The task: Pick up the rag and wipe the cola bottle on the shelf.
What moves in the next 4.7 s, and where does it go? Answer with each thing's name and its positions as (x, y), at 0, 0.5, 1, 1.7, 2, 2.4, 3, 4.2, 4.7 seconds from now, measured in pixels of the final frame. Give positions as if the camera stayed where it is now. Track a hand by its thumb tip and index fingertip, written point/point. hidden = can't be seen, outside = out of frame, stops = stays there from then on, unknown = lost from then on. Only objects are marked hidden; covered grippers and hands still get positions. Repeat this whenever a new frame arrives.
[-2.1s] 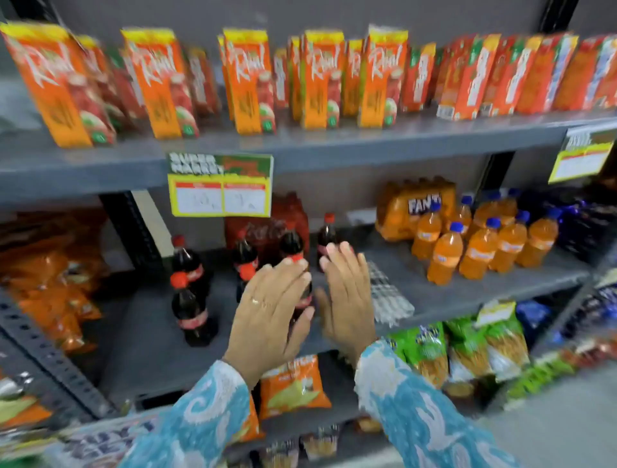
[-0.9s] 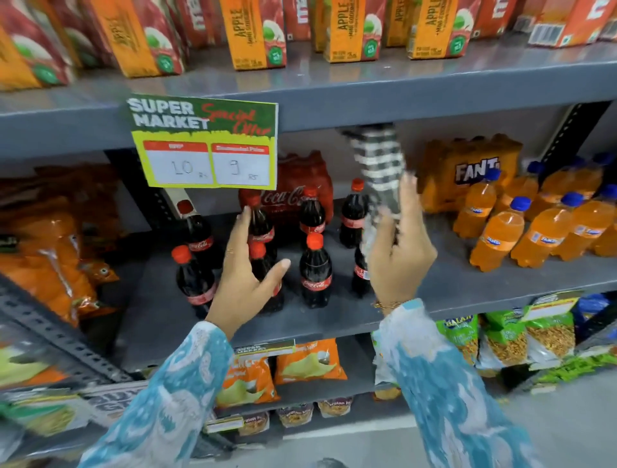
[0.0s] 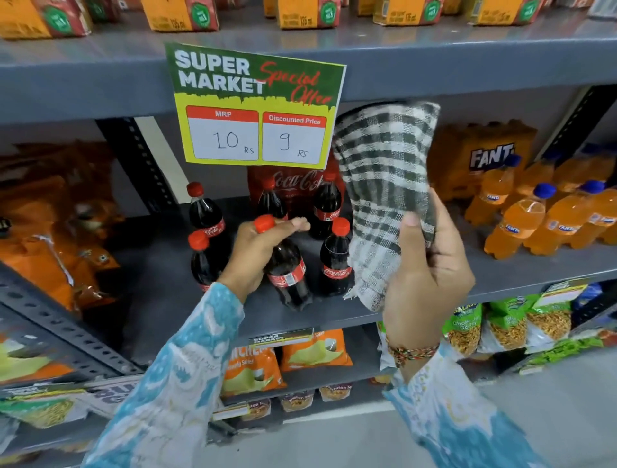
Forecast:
checkered rag: (386, 193) (264, 214) (254, 240) (267, 264) (297, 294) (297, 268) (309, 260) (344, 312) (313, 278)
left hand: (300, 219)/(307, 226) (250, 209)/(267, 217) (283, 182)/(277, 211) (272, 180)/(299, 217) (274, 177)/(302, 213) (294, 181)/(310, 225) (325, 193)/(319, 226) (315, 193)/(327, 236) (326, 202)/(328, 235)
right hand: (406, 218)/(445, 191) (263, 269)/(253, 222) (251, 276)/(239, 235) (274, 298)/(249, 267) (267, 309)/(252, 286) (272, 283)/(257, 256) (293, 274)/(286, 249) (301, 316)/(282, 292) (298, 286)/(284, 260)

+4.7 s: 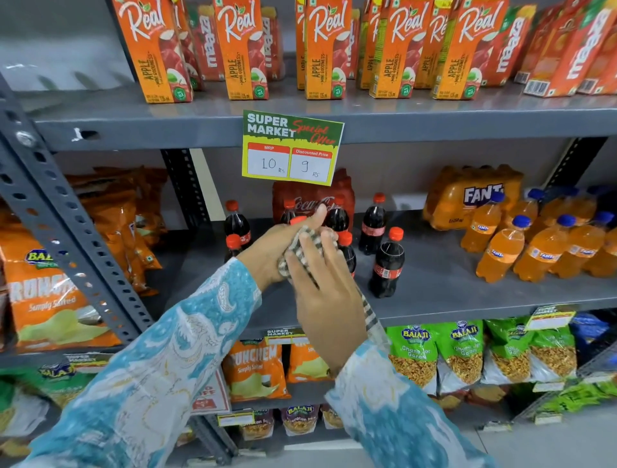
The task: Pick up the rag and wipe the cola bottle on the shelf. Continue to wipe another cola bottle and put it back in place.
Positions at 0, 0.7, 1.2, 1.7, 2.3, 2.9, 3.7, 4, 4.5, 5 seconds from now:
checkered rag: (318, 262) (305, 287) (320, 281) (298, 257) (318, 345) (328, 327) (360, 312) (404, 309) (381, 323) (355, 249)
small cola bottle with red cap: hidden (294, 258) (294, 242) (293, 237) (299, 264) (294, 273) (301, 281) stops
small cola bottle with red cap: (346, 257) (346, 257) (346, 257) (346, 257) (346, 257) (346, 257) (346, 257) (343, 270) (344, 265) (345, 262)
left hand: (330, 210)/(332, 238) (312, 200)/(314, 226) (319, 210)/(322, 237) (321, 208)/(322, 235) (323, 231)/(320, 232) (317, 247)/(314, 245) (361, 241)/(345, 202) (370, 239)/(344, 205) (361, 227)/(362, 217) (358, 207)/(358, 223)
right hand: (307, 270)/(298, 251) (321, 295)/(305, 279) (304, 283)/(288, 266) (288, 272)/(295, 252) (318, 319)/(315, 302) (331, 292)/(335, 276) (382, 274)/(389, 256) (422, 277)/(427, 260) (391, 289)/(393, 273) (330, 253)/(337, 239)

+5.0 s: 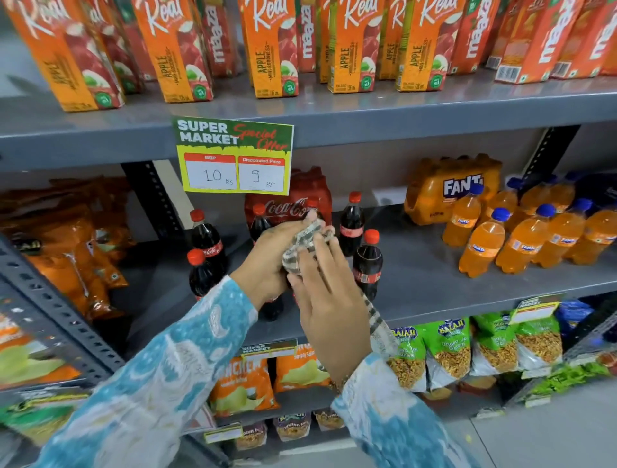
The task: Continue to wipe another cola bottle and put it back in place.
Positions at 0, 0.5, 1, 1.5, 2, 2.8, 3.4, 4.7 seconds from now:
checkered rag: (323, 261) (316, 276) (367, 326) (350, 294) (320, 307) (359, 319) (360, 316) (321, 269)
left hand: (324, 215)/(326, 231) (328, 216)/(332, 231) (327, 204)/(329, 221) (340, 212)/(341, 231) (325, 203)/(328, 220) (326, 207)/(328, 227) (317, 199)/(325, 221) (333, 214)/(332, 234)
right hand: (295, 268)/(304, 251) (316, 298)/(303, 283) (323, 318)/(310, 309) (305, 282)/(304, 260) (332, 319)/(302, 301) (324, 314)/(307, 299) (314, 311)/(302, 299) (306, 282)/(302, 265)

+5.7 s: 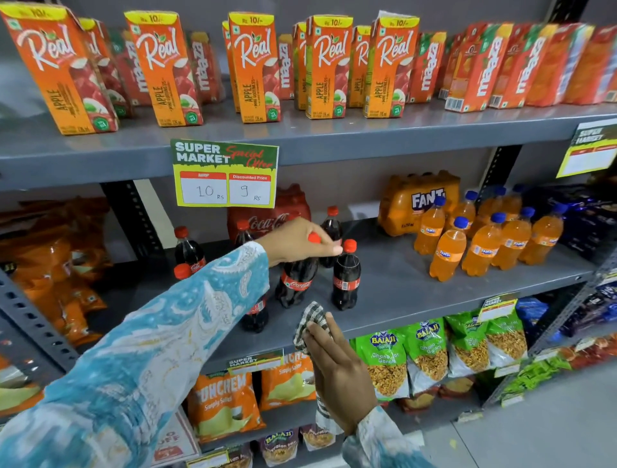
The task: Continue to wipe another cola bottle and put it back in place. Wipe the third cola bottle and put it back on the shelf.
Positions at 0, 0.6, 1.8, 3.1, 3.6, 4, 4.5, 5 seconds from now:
checkered rag: (314, 343) (323, 340) (367, 310) (352, 260) (354, 263) (346, 272) (340, 300) (318, 310)
small cola bottle with red cap: (299, 274) (302, 289) (298, 297) stops
small cola bottle with red cap: (346, 276) (346, 276) (348, 282) hidden (340, 262) (337, 272) (323, 273) (318, 273)
left hand: (339, 250)/(336, 250) (321, 279)/(316, 272) (368, 259)/(353, 221) (354, 209)/(371, 210) (367, 208)/(383, 201) (362, 218)/(367, 229) (330, 213)/(345, 220) (320, 212)/(335, 221)
right hand: (319, 352)/(305, 333) (327, 342)/(318, 322) (373, 308)/(371, 288) (339, 278)/(333, 252) (335, 270)/(354, 224) (330, 282)/(346, 242) (344, 291)/(346, 264) (329, 327)/(319, 309)

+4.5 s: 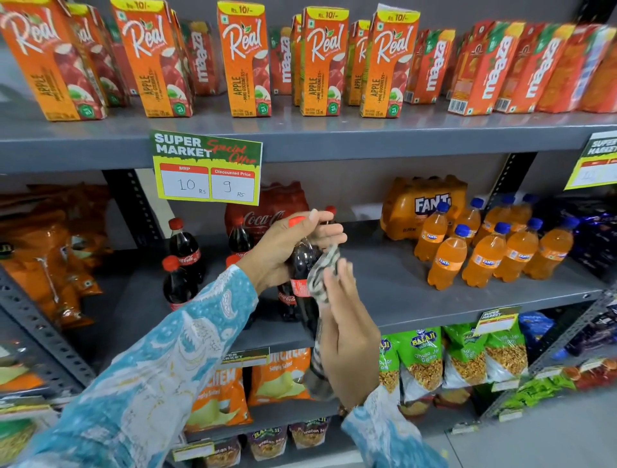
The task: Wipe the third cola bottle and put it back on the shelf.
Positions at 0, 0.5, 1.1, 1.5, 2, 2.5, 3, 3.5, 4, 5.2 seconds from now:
checkered rag: (321, 304) (301, 311) (349, 328) (311, 319) (297, 326) (288, 324) (282, 309) (285, 302) (287, 314) (361, 346)
small cola bottle with red cap: (305, 275) (302, 274) (313, 270) (300, 264) (291, 265) (294, 274) (298, 273) (291, 254) (288, 246) (344, 282)
left hand: (318, 214)/(335, 221) (309, 211)/(324, 222) (327, 214)/(334, 228) (321, 211)/(341, 225) (316, 221)/(329, 235) (303, 217)/(318, 233) (305, 220)/(314, 237) (306, 210)/(321, 225) (317, 205)/(324, 222) (373, 259)/(361, 260)
right hand: (326, 295)/(331, 267) (311, 329)/(303, 310) (310, 314)/(298, 303) (312, 261)/(316, 240) (310, 276)/(315, 256) (296, 320)/(289, 301) (296, 312)/(285, 297) (289, 287)/(281, 274) (297, 253)/(293, 241) (381, 306)/(376, 290)

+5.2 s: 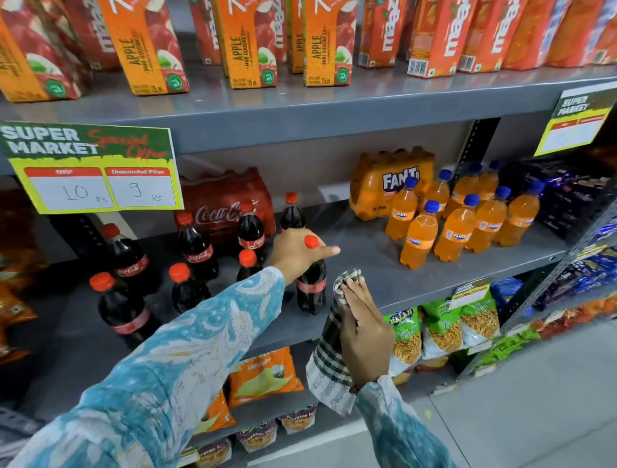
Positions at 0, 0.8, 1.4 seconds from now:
checkered rag: (333, 347) (347, 309) (341, 269)
left hand: (340, 249)/(327, 251) (338, 306)/(336, 291) (344, 305)/(345, 309)
right hand: (351, 301)/(345, 283) (351, 269)/(353, 253) (343, 279)/(338, 266)

